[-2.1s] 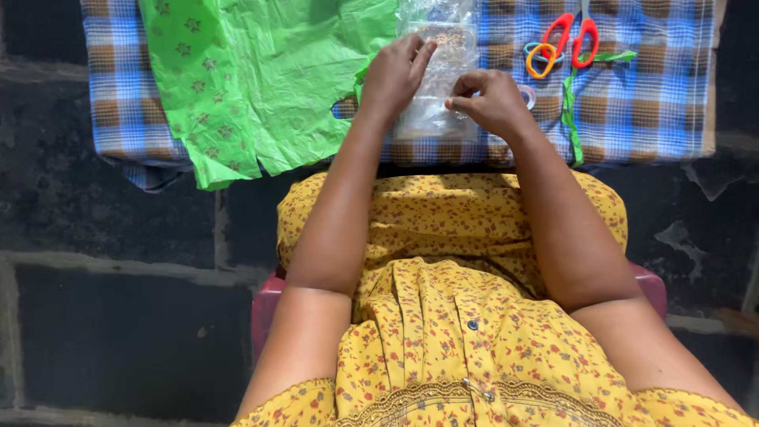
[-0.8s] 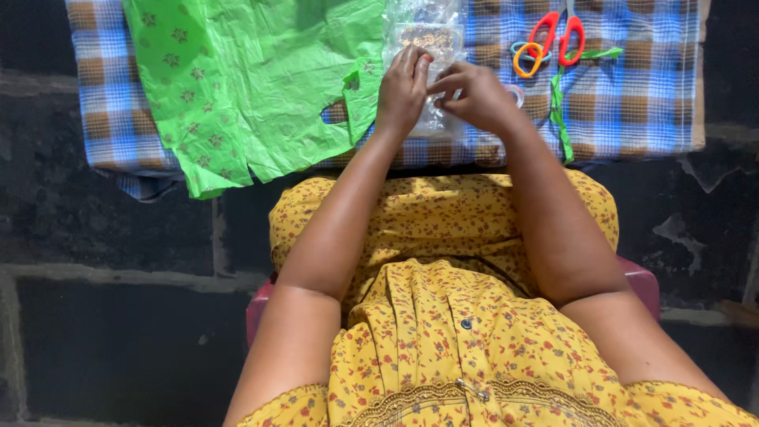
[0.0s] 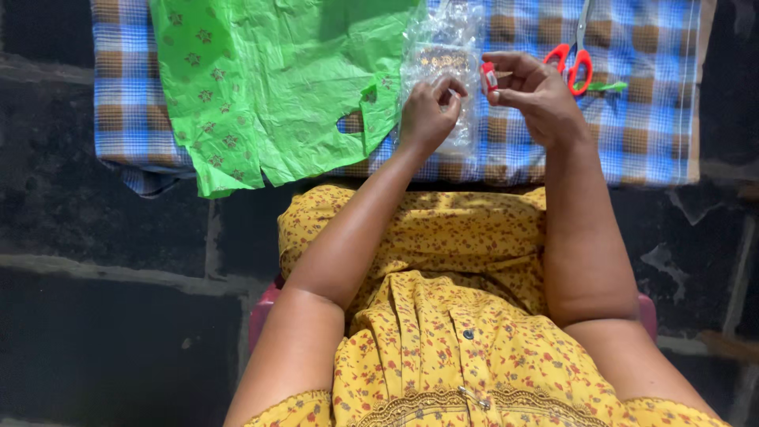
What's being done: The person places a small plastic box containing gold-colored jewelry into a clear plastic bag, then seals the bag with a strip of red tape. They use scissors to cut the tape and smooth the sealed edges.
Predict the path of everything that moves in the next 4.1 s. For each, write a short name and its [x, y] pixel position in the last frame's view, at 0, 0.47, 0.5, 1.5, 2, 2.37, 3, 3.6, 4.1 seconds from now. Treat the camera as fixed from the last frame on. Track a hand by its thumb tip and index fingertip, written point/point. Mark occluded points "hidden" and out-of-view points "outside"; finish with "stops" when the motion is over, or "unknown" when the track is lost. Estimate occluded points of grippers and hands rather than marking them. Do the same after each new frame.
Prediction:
small red tape roll: [489, 78] [476, 70] [476, 71] [454, 71] [453, 77] [451, 75] [453, 84] stops
left hand: [456, 100]/[458, 95] [459, 94]/[455, 80] [459, 94]/[455, 77] [448, 78]/[457, 83] [445, 78]/[450, 70] [445, 81]/[441, 62] [446, 82]/[450, 71] [448, 84]/[454, 81] [447, 80]/[453, 79]
right hand: [491, 93]/[485, 62] [493, 75]/[478, 58] [495, 74]/[479, 59] [472, 76]/[468, 75] [468, 83]/[464, 79] [468, 82]/[465, 80] [477, 68]/[473, 61] [465, 81]/[468, 77] [467, 80]/[462, 73]

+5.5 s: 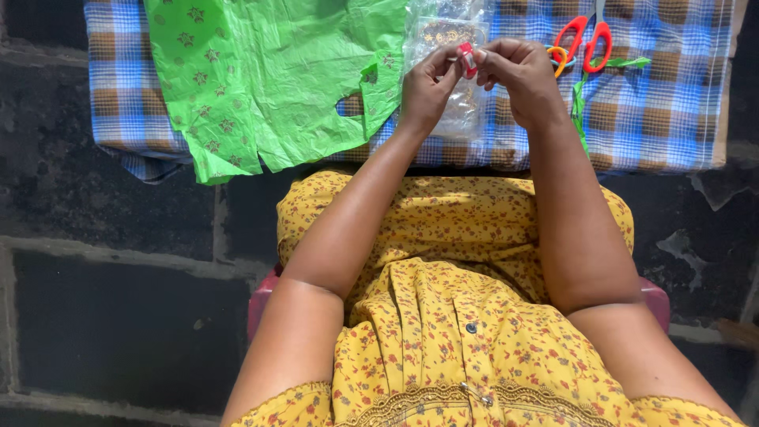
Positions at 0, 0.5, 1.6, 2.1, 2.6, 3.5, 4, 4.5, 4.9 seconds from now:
left hand: [463, 61]/[465, 57] [461, 60]/[467, 73] [462, 59]/[465, 70] [458, 59]/[462, 52] [463, 61]/[462, 61] [468, 67]/[465, 70] [466, 69]/[464, 73] [466, 70]/[463, 75] [463, 65]/[463, 69]
right hand: [479, 55]/[476, 61] [477, 70]/[470, 62] [473, 70]/[470, 62] [471, 69]/[481, 47] [472, 71]/[484, 56] [481, 59]/[483, 49] [481, 59]/[485, 57] [481, 59]/[484, 58] [482, 69]/[479, 52]

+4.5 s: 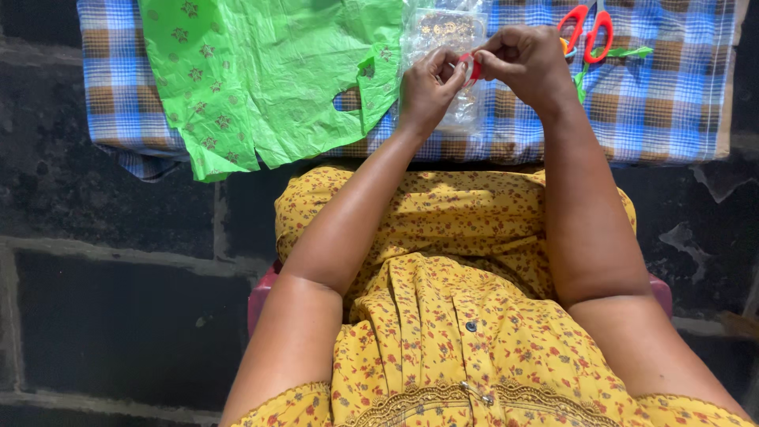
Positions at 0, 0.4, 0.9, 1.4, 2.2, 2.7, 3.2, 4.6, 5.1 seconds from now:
left hand: [463, 64]/[460, 70] [460, 59]/[460, 63] [461, 54]/[457, 73] [459, 58]/[451, 75] [463, 65]/[455, 83] [465, 67]/[453, 84] [463, 65]/[453, 84] [467, 78]/[446, 91] [469, 81]/[456, 89]
right hand: [478, 53]/[481, 52] [478, 63]/[475, 46] [471, 69]/[477, 41] [473, 63]/[478, 45] [477, 52]/[481, 53] [476, 54]/[479, 54] [474, 52]/[477, 55] [481, 70]/[491, 65] [502, 43]/[501, 39]

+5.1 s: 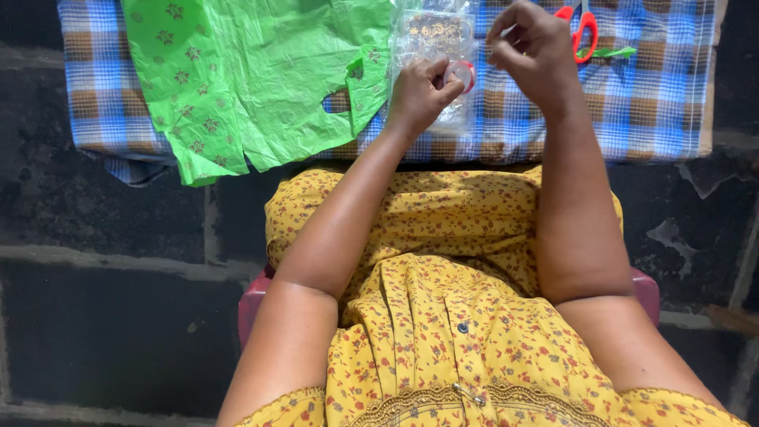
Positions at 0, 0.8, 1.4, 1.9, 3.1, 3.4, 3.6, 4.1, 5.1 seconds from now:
small red tape roll: [460, 77] [463, 78] [467, 86] [453, 61] [448, 55] [447, 54] [446, 56] [448, 59] [442, 58]
left hand: [461, 80]/[448, 88] [461, 83]/[447, 89] [463, 85]/[459, 76] [450, 58]/[443, 45] [446, 52]/[442, 37] [446, 51]/[441, 36] [445, 50]/[441, 35] [447, 53]/[445, 39] [436, 56]/[437, 38]
right hand: [493, 43]/[493, 39] [483, 64]/[484, 60] [497, 49]/[497, 42] [488, 52]/[482, 52] [463, 74]/[472, 58] [465, 68]/[468, 56] [467, 67]/[465, 59] [479, 53]/[474, 49] [444, 85]/[442, 83]

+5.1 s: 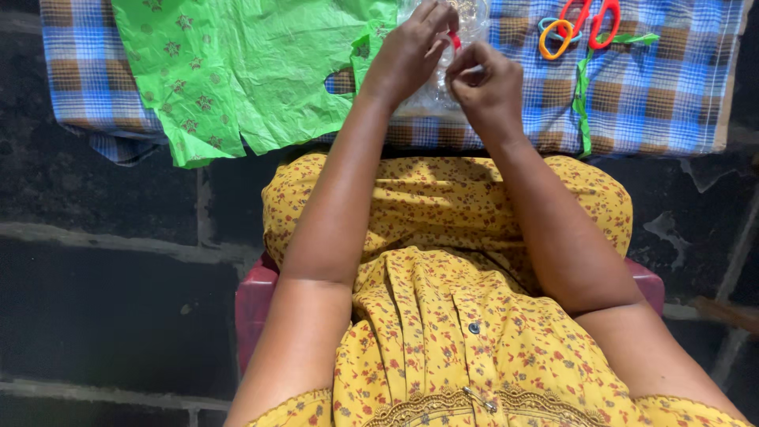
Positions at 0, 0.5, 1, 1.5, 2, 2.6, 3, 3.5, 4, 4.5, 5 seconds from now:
small red tape roll: [453, 42] [449, 52] [447, 45] [450, 42] [448, 40] [447, 42] [446, 37] [443, 11] outside outside outside
left hand: [446, 39]/[449, 19] [448, 41]/[453, 29] [440, 40]/[453, 21] [443, 33]/[453, 21] [443, 30]/[444, 21] [444, 30]/[451, 17] [458, 47]/[433, 42] [453, 31]/[442, 24] [458, 15]/[451, 4] stops
right hand: [455, 71]/[453, 69] [440, 85]/[445, 85] [442, 110]/[433, 78] [441, 110]/[437, 76] [439, 112]/[438, 79] [437, 116]/[440, 81] [434, 116]/[440, 82] [437, 110]/[440, 76] [442, 112]/[441, 72] [433, 123]/[446, 66] [438, 126]/[448, 72]

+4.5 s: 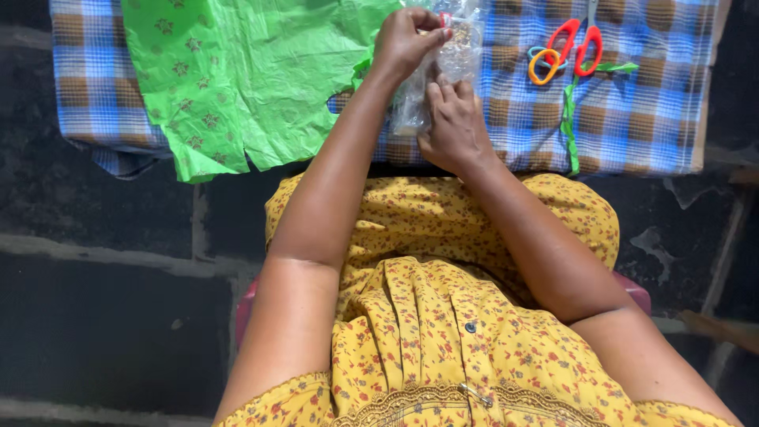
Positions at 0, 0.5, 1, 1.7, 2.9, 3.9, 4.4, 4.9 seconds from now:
small red tape roll: [444, 21] [446, 18] [442, 8] hidden hidden hidden [440, 1] hidden
red-handled scissors: [584, 37] [584, 37] [584, 37] [584, 37] [584, 37] [587, 44] [580, 45] [563, 53]
left hand: [449, 32]/[439, 28] [447, 36]/[443, 25] [447, 27]/[442, 13] [449, 10]/[436, 7] [441, 9]/[432, 10] [450, 14]/[437, 11] [444, 7]/[441, 1] [439, 5]/[434, 7]
right hand: [424, 133]/[435, 81] [429, 136]/[437, 87] [427, 137]/[437, 82] [434, 140]/[441, 108] [434, 119]/[440, 104] [555, 75]/[591, 85] [574, 69]/[596, 64] [551, 71]/[565, 58]

